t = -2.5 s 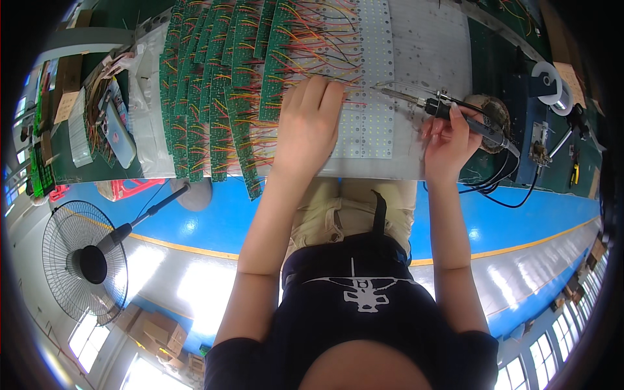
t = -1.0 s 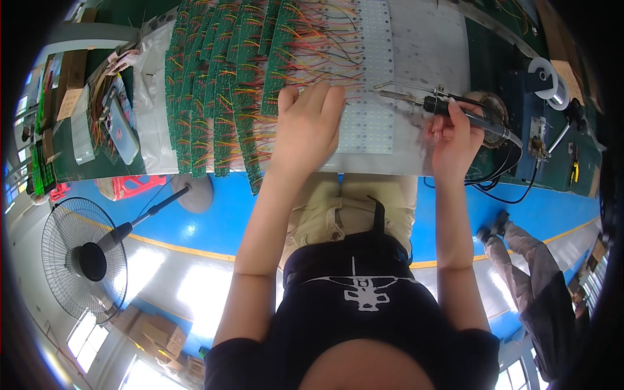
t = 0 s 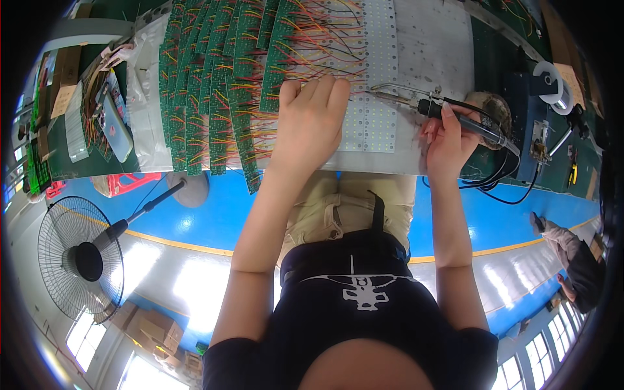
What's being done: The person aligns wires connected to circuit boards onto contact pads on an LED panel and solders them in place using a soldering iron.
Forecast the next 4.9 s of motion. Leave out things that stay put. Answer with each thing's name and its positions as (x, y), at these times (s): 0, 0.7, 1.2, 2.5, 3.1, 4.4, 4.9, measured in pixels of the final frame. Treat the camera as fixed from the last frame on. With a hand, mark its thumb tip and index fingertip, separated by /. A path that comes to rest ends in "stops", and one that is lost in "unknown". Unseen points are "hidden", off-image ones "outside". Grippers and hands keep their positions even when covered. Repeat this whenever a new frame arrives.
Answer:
green circuit board strip with wires: (276, 53) (276, 53) (279, 42) (289, 26) stops
green circuit board strip with wires: hidden hidden hidden outside outside hidden (272, 105)
left hand: (337, 98)/(342, 93) (336, 100)/(340, 96) (271, 80)/(263, 75) outside outside unknown
right hand: (445, 107)/(449, 108) (458, 110)/(458, 111) (449, 107)/(450, 108) (431, 111)/(436, 112) (431, 110)/(433, 111) (440, 107)/(443, 107) (455, 111)/(454, 108)

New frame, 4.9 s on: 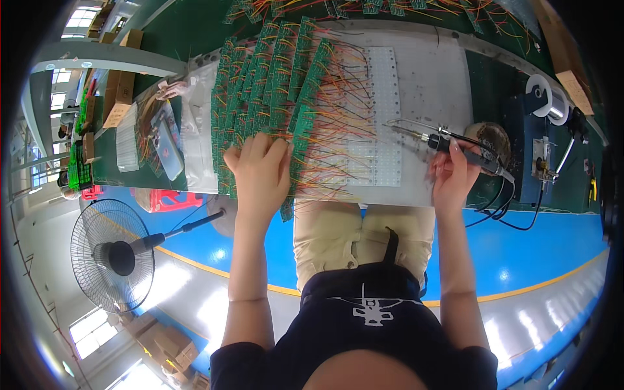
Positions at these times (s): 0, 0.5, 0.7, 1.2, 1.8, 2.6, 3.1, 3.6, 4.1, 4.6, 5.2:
green circuit board strip with wires: (298, 146) (301, 132) (302, 126) (306, 110) (306, 108) (300, 140) (299, 144) hidden hidden hidden (312, 111)
left hand: (288, 153)/(285, 155) (323, 132)/(332, 116) (326, 128)/(334, 117) (315, 123)/(320, 113) (318, 130)/(327, 122) (361, 153)/(360, 145) (358, 145)/(356, 140) (357, 153)/(353, 145) (342, 157)/(349, 149) (332, 150)/(345, 144) (344, 145)/(351, 139)

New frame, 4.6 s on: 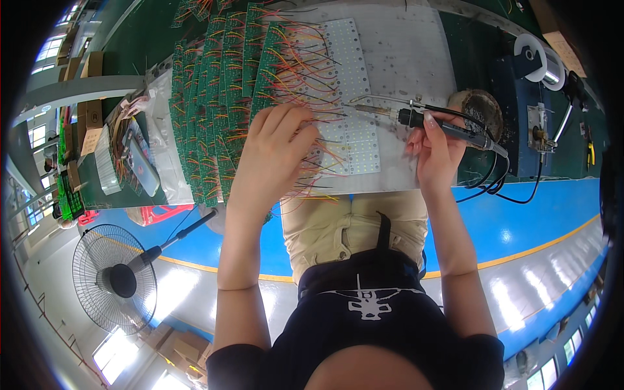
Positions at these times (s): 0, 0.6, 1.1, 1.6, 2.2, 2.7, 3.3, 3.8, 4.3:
green circuit board strip with wires: hidden (269, 105) (268, 107) (275, 110) (276, 113) stops
left hand: (299, 142)/(311, 134) (312, 134)/(317, 127) (309, 142)/(321, 131) (309, 149)/(320, 137) (315, 142)/(322, 135) (318, 139)/(316, 133) stops

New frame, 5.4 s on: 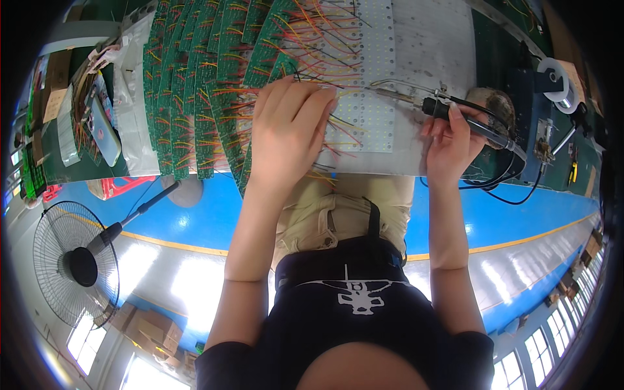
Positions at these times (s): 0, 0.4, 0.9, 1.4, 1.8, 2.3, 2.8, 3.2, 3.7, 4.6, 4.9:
green circuit board strip with wires: (282, 70) (282, 70) (282, 70) (282, 70) (282, 70) (282, 70) (282, 70) (282, 70) (282, 70) (282, 70) (271, 91)
left hand: (332, 104)/(332, 93) (325, 115)/(323, 93) (327, 111)/(338, 101) (334, 111)/(335, 108) (334, 112)/(333, 111) (331, 112)/(333, 111) (331, 111)/(333, 110) (331, 111)/(333, 109) (330, 112)/(334, 109) (329, 116)/(334, 109) (261, 112)/(260, 100)

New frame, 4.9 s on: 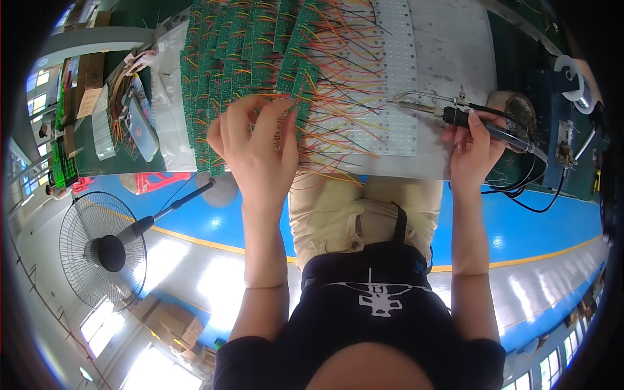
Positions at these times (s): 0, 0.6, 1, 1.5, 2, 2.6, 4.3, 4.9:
green circuit board strip with wires: (300, 97) (305, 80) (309, 74) (307, 78) stops
left hand: (292, 117)/(291, 105) (316, 114)/(323, 105) (323, 117)/(330, 110) (355, 126)/(360, 122) (351, 125)/(356, 120) (353, 124)/(356, 122) (357, 118)/(361, 117) (350, 121)/(356, 117)

